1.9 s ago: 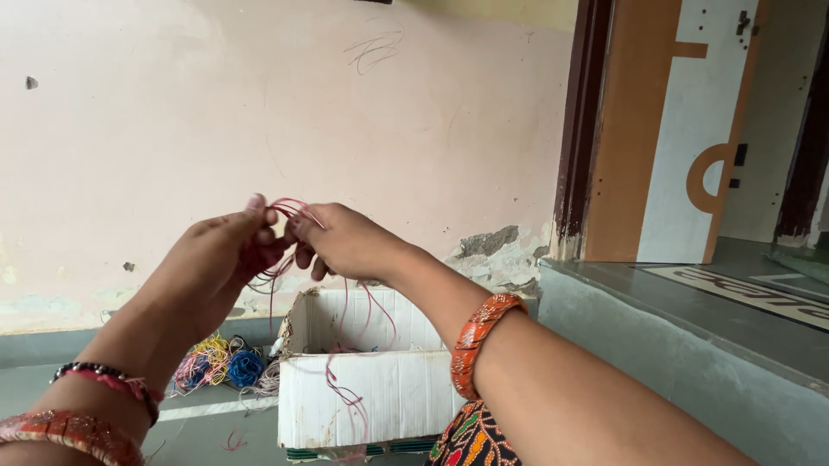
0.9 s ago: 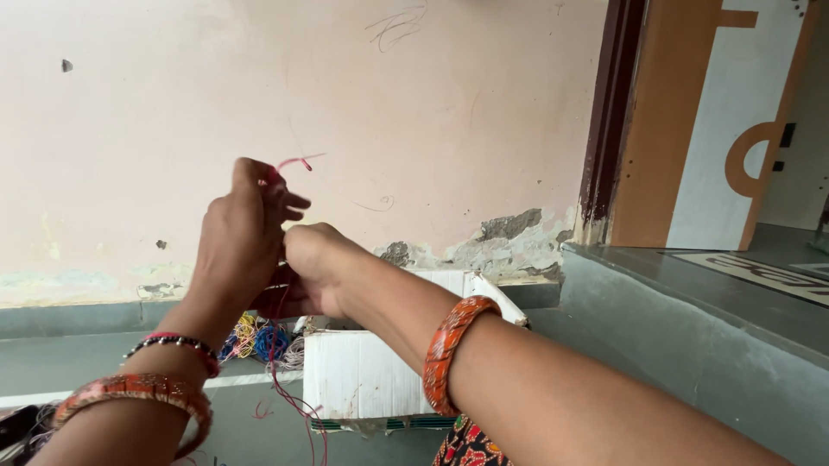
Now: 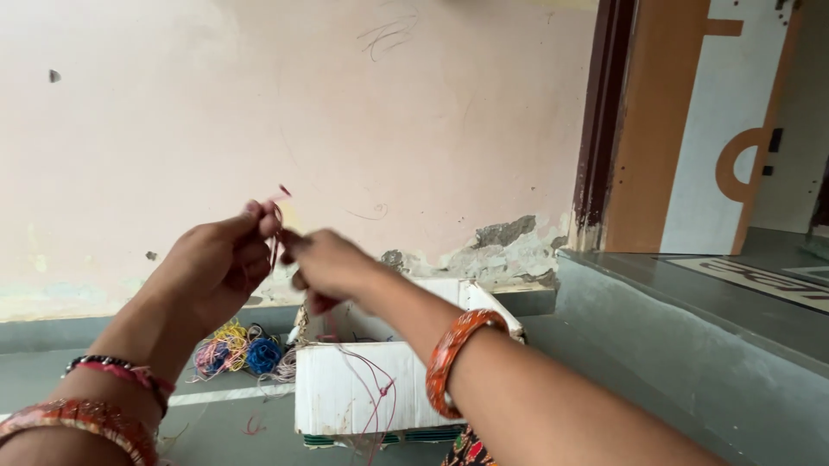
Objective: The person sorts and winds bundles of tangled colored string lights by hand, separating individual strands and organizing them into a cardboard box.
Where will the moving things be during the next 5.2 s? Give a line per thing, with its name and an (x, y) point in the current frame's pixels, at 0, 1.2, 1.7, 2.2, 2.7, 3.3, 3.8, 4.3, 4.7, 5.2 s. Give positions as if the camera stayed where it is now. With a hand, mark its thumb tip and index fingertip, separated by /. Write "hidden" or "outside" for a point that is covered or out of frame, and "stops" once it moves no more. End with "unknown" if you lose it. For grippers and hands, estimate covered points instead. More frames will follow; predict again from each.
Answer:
red wire bundle: (271, 233) (230, 231) (297, 269) (220, 213) (252, 237) (267, 272) (221, 240) (270, 261) (225, 242) (280, 294)
left hand: (255, 195)/(277, 210) (172, 189)/(235, 207) (296, 261)/(290, 292) (267, 226)/(225, 224) (227, 194)/(245, 213) (240, 209)/(274, 273) (209, 179)/(258, 219) (261, 212)/(258, 252) (218, 185)/(246, 206) (282, 258)/(286, 301)
right hand: (284, 231)/(284, 267) (248, 293)/(255, 335) (319, 256)/(321, 257) (241, 340)/(272, 352) (273, 272)/(278, 297) (280, 247)/(295, 269) (237, 326)/(257, 338) (291, 238)/(305, 266) (229, 354)/(242, 351) (282, 251)/(305, 260)

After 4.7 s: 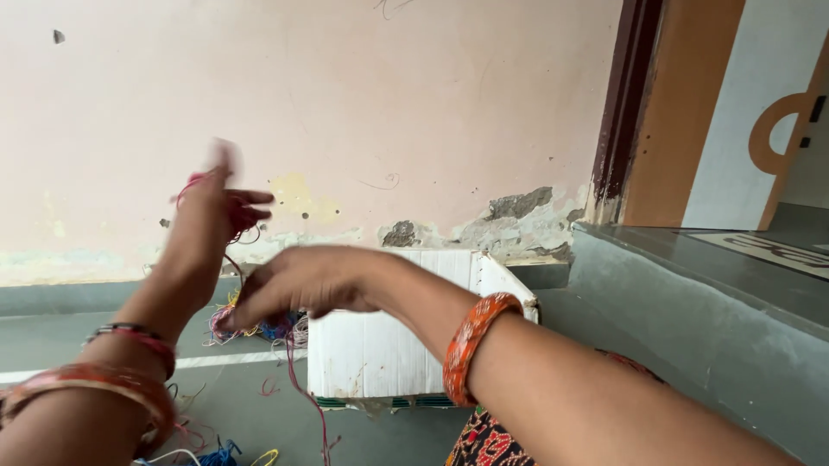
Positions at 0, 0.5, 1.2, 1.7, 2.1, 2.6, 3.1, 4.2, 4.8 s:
red wire bundle: (227, 207) (284, 263) (294, 261) (225, 202) (308, 243) (212, 194) (279, 220) (234, 203) (302, 234)
left hand: (218, 147)/(249, 171) (286, 226)/(291, 269) (293, 236)/(282, 291) (224, 142)/(258, 168) (299, 216)/(311, 245) (251, 168)/(254, 219) (229, 144)/(310, 196) (174, 132)/(264, 168) (267, 168)/(329, 204)
right hand: (233, 321)/(246, 319) (286, 218)/(310, 229) (341, 259)/(336, 247) (264, 328)/(266, 328) (348, 266)/(339, 261) (268, 301)/(276, 301) (295, 321)/(305, 318) (254, 317)/(270, 331) (315, 285)/(331, 290)

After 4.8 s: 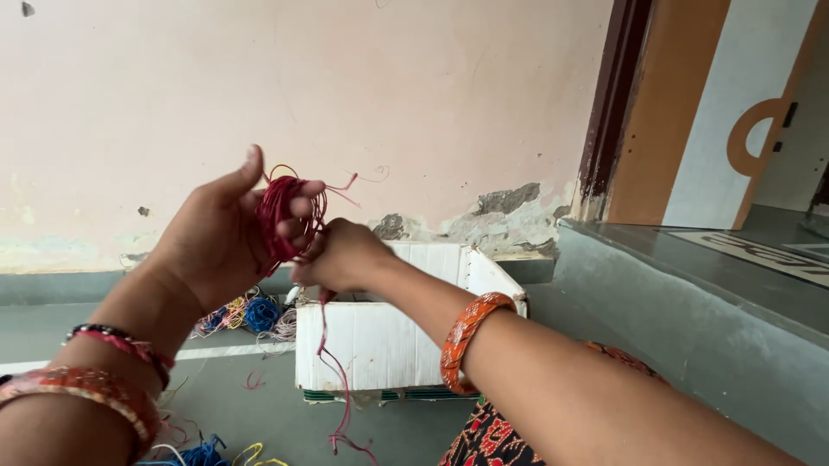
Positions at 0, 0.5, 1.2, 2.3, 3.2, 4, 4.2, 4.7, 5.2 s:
red wire bundle: (288, 220) (227, 199) (221, 203) (223, 200) (230, 201) (284, 254) (276, 236) (249, 232) (262, 263)
left hand: (249, 150)/(316, 189) (299, 219)/(246, 218) (161, 143)/(245, 169) (212, 145)/(260, 180) (177, 136)/(225, 160) (283, 186)/(300, 238) (243, 150)/(294, 193) (191, 177)/(207, 174) (214, 170)/(215, 176)
right hand: (301, 274)/(317, 279) (284, 293)/(282, 285) (254, 316)/(263, 316) (248, 300)/(269, 307) (252, 298)/(262, 302) (302, 267)/(292, 275) (267, 289)/(269, 295) (272, 237)/(273, 263) (267, 262)/(275, 255)

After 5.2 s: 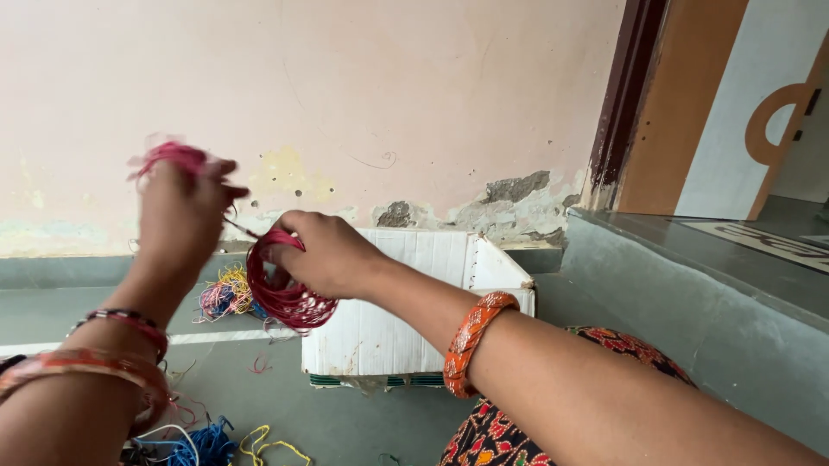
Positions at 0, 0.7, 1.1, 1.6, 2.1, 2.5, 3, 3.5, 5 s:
red wire bundle: (266, 252) (296, 249) (277, 259) (284, 245) (291, 255) (294, 244) (370, 243) (397, 240) (388, 292)
left hand: (217, 158)/(218, 164) (274, 188)/(248, 254) (276, 216)/(273, 262) (276, 227)/(261, 257) (273, 214)/(290, 245) (285, 212)/(308, 215) (373, 214)/(371, 235) (405, 222)/(395, 232) (373, 276)/(384, 283)
right hand: (270, 252)/(278, 245) (312, 209)/(302, 214) (274, 224)/(306, 230) (309, 222)/(313, 230) (298, 193)/(271, 214) (313, 196)/(290, 229) (388, 209)/(374, 217) (421, 211)/(412, 235) (411, 284)/(401, 288)

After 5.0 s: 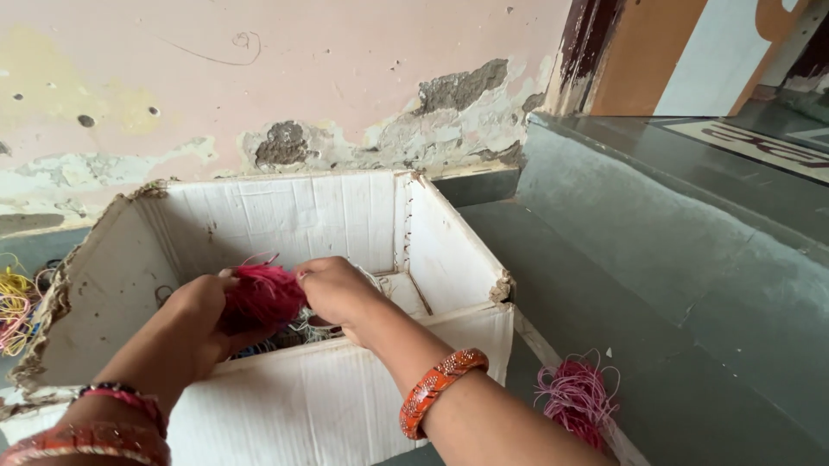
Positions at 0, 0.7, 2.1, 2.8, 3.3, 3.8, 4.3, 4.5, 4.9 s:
left hand: (229, 275)/(257, 281) (253, 295)/(259, 286) (208, 341)/(224, 316) outside outside outside unknown
right hand: (302, 280)/(287, 286) (302, 291)/(284, 280) (220, 374)/(210, 376) outside outside outside unknown

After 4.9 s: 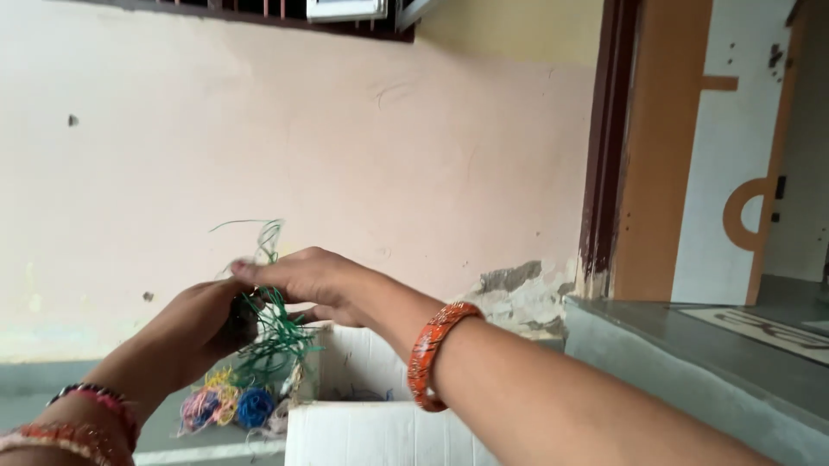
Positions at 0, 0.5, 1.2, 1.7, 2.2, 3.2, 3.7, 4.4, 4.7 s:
green wire bundle: (272, 324) (273, 276) (251, 278) (263, 320) (287, 287) (270, 312) (320, 359) (218, 370) (214, 355)
left hand: (243, 278)/(260, 299) (234, 297)/(245, 315) (193, 267)/(210, 290) (233, 271)/(248, 296) (236, 282)/(247, 320) (229, 334)/(232, 312) (265, 288)/(279, 298) (256, 290)/(272, 310) (221, 284)/(234, 304)
right hand: (241, 272)/(256, 292) (312, 247)/(301, 272) (321, 269)/(319, 283) (232, 302)/(263, 300) (278, 267)/(305, 297) (283, 308)/(308, 308) (269, 287)/(278, 296) (261, 276)/(265, 260) (283, 296)/(277, 323)

